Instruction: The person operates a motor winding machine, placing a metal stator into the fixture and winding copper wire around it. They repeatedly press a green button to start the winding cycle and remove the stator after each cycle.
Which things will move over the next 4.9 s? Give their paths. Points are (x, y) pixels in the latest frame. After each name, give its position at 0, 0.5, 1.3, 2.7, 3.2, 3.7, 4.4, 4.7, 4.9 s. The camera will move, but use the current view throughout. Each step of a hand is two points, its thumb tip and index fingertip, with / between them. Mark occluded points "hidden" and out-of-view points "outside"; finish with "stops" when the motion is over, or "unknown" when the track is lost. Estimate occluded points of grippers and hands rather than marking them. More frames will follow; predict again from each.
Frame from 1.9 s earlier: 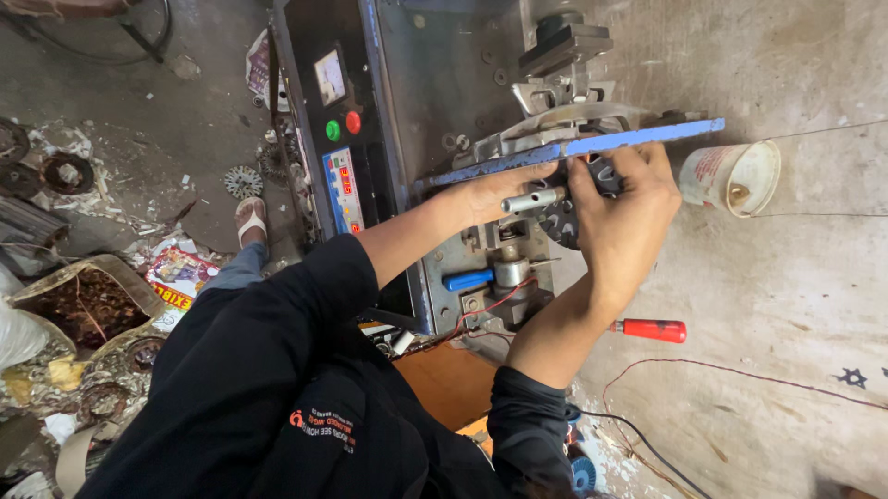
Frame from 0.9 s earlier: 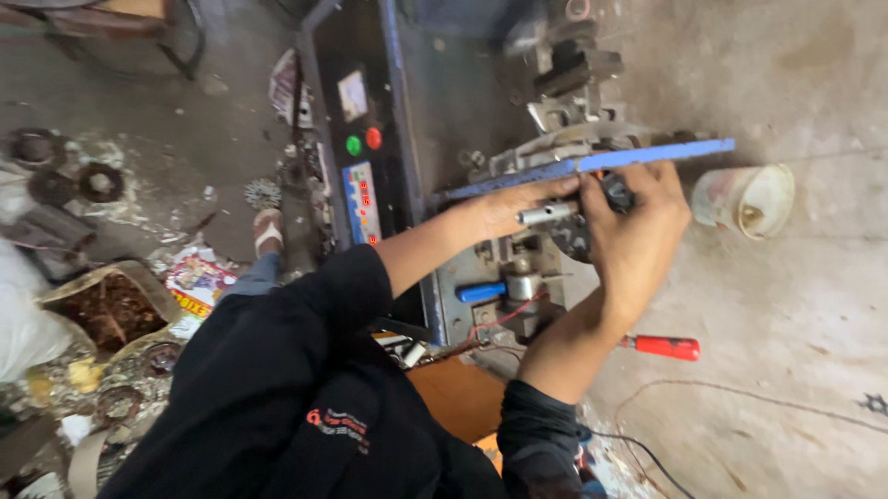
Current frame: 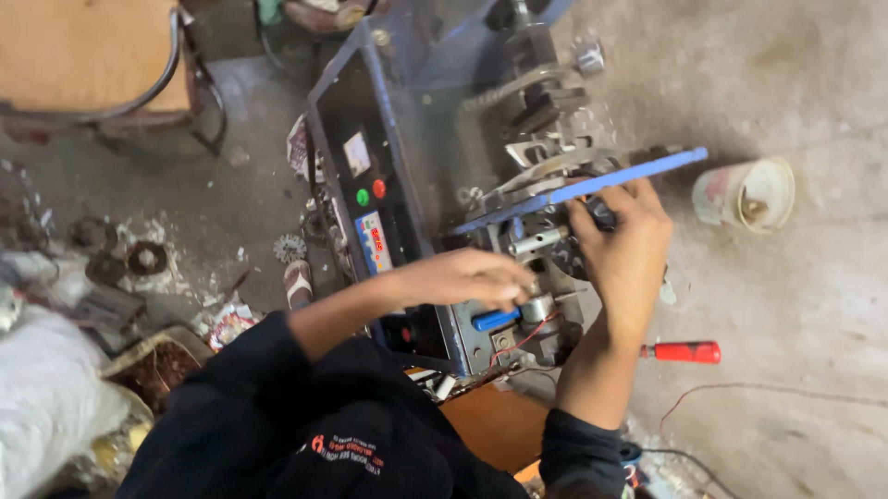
slotted metal stator with shaft: (572, 236) (579, 243) (578, 235) (580, 246) (603, 279) (606, 263) (601, 249) stops
right hand: (575, 205)/(586, 179) (574, 212)/(587, 188) (577, 206)/(588, 181) (570, 237)/(587, 218) (608, 279)/(621, 272) (615, 253)/(631, 240) (605, 226)/(619, 213) (607, 218)/(615, 205) (603, 219)/(609, 207)

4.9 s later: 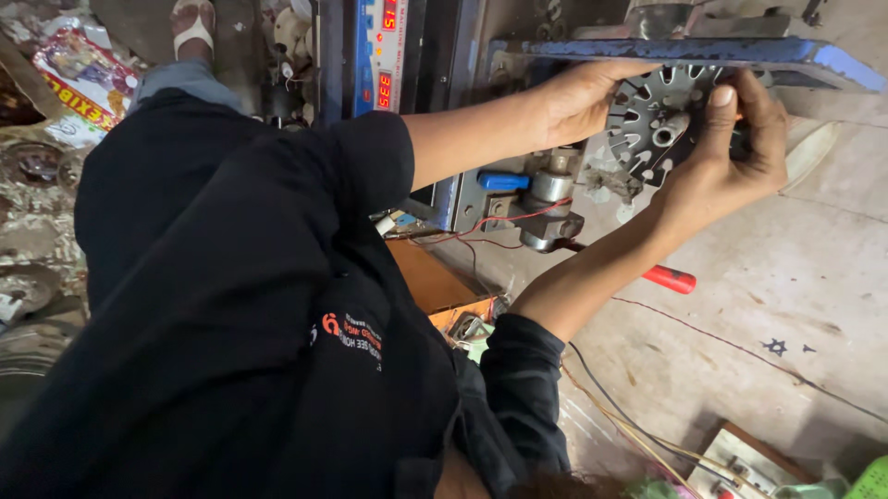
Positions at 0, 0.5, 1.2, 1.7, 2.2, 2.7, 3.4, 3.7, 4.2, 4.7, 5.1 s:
slotted metal stator with shaft: (674, 121) (676, 118) (673, 125) (679, 125) (689, 127) (678, 128) (679, 136) (671, 140) (661, 144) (649, 123) (661, 118)
left hand: (655, 66)/(674, 69) (650, 62)/(670, 65) (384, 42)/(391, 1) (339, 36)/outside (567, 105)/(582, 82) (666, 79)/(676, 64) (657, 94)/(666, 84) (644, 95)/(652, 93) (635, 83)/(643, 80) (620, 72)/(626, 71) (626, 69)/(633, 65)
right hand: (723, 90)/(740, 75) (722, 79)/(740, 71) (710, 92)/(736, 86) (719, 93)/(747, 79) (727, 83)/(760, 77) (729, 83)/(775, 69) (746, 91)/(788, 73) (747, 104)/(793, 86) (730, 123)/(782, 97) (744, 94)/(789, 72) (756, 78)/(805, 56)

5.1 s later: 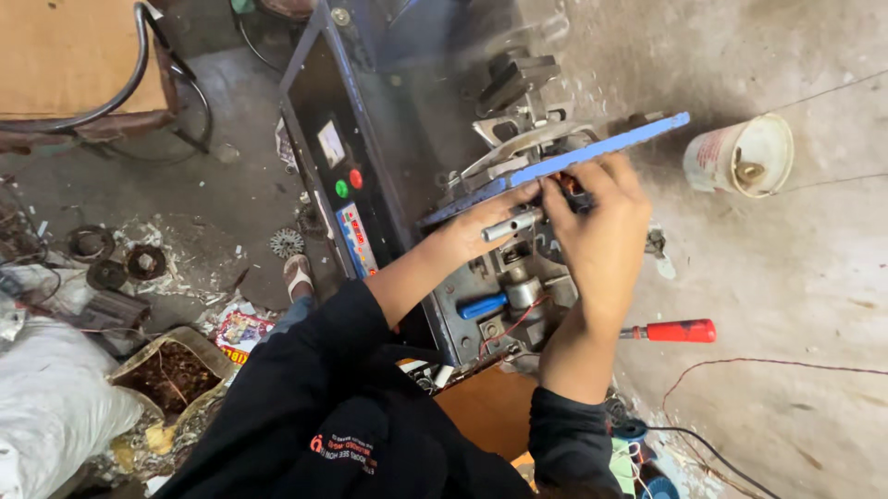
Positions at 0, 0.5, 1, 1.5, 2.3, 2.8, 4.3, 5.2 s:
left hand: (529, 191)/(541, 183) (527, 192)/(537, 176) (513, 181)/(525, 174) (523, 183)/(530, 168) (521, 186)/(531, 174) (523, 185)/(536, 171) stops

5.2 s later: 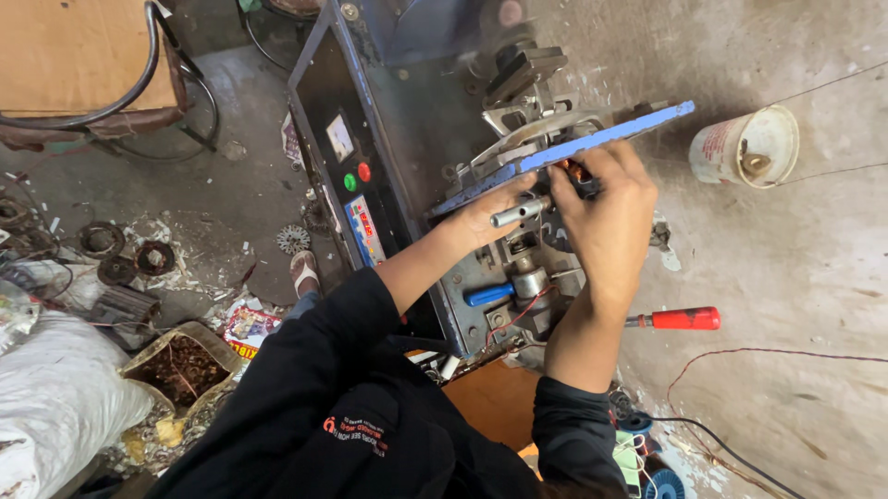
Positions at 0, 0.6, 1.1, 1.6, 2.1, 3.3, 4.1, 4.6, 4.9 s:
left hand: (531, 178)/(541, 161) (532, 178)/(545, 162) (540, 179)/(553, 163) (543, 178)/(557, 160) (538, 175)/(551, 160) (543, 179)/(553, 166) (543, 175)/(557, 164) (468, 254)/(493, 247) (397, 145)/(409, 139)
right hand: (557, 172)/(572, 147) (555, 171)/(571, 146) (550, 172)/(566, 145) (551, 171)/(567, 144) (553, 171)/(569, 144) (555, 172)/(570, 145) (555, 166)/(569, 142) (557, 168)/(559, 140) (556, 169)/(555, 140)

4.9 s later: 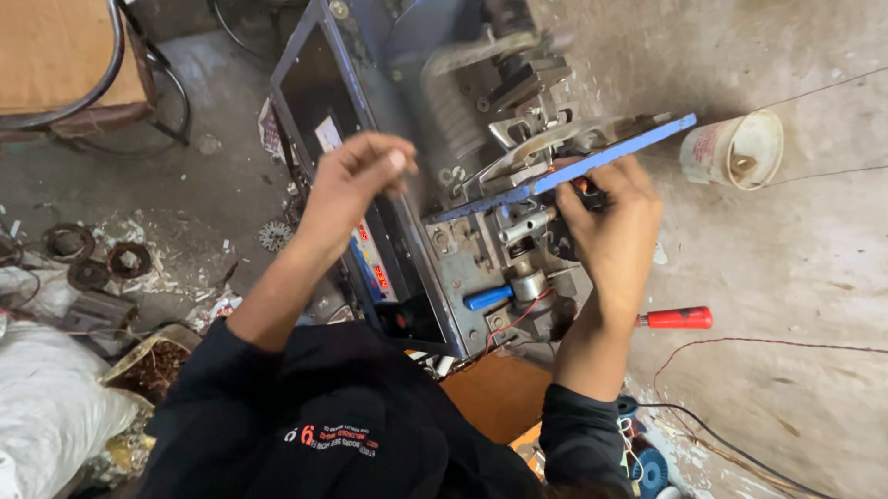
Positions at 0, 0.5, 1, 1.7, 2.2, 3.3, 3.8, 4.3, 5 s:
perforated metal winding arm: (441, 69) (438, 89) hidden hidden (485, 102) (485, 102) hidden hidden hidden
left hand: (401, 158)/(411, 152) (423, 51)/(478, 50) (449, 162)/(428, 121) (556, 233)/(539, 179) (557, 235)/(538, 184) (537, 240)/(528, 183) (523, 196)/(548, 192) (523, 194)/(547, 184) (527, 184)/(547, 172)
right hand: (564, 187)/(565, 159) (559, 189)/(568, 167) (568, 216)/(574, 202) (568, 198)/(571, 181) (562, 197)/(587, 169) (569, 203)/(584, 191) (567, 212)/(581, 197) (564, 197)/(576, 182) (549, 198)/(559, 185)

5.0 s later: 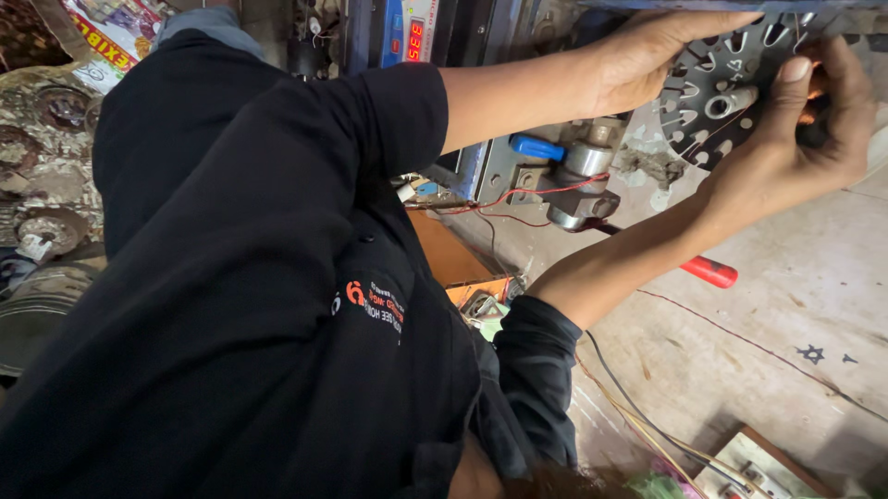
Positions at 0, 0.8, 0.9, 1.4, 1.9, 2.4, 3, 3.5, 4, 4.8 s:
slotted metal stator with shaft: (735, 91) (741, 93) (743, 97) (767, 99) (766, 101) (782, 113) (749, 113) (766, 111) (750, 105) (761, 105)
left hand: (741, 20)/(761, 20) (740, 28)/(759, 32) (735, 30)/(756, 35) (681, 63)/(681, 82) outside outside (724, 50)/(728, 51) (753, 55)/(764, 44) (719, 50)/(728, 41) (736, 48)/(746, 36)
right hand: (795, 54)/(831, 41) (807, 57)/(845, 38) (811, 55)/(841, 42) (828, 51)/(875, 38) (812, 67)/(849, 59) (834, 66)/(874, 59) (857, 62)/outside (873, 62)/outside (873, 57)/outside (887, 52)/outside

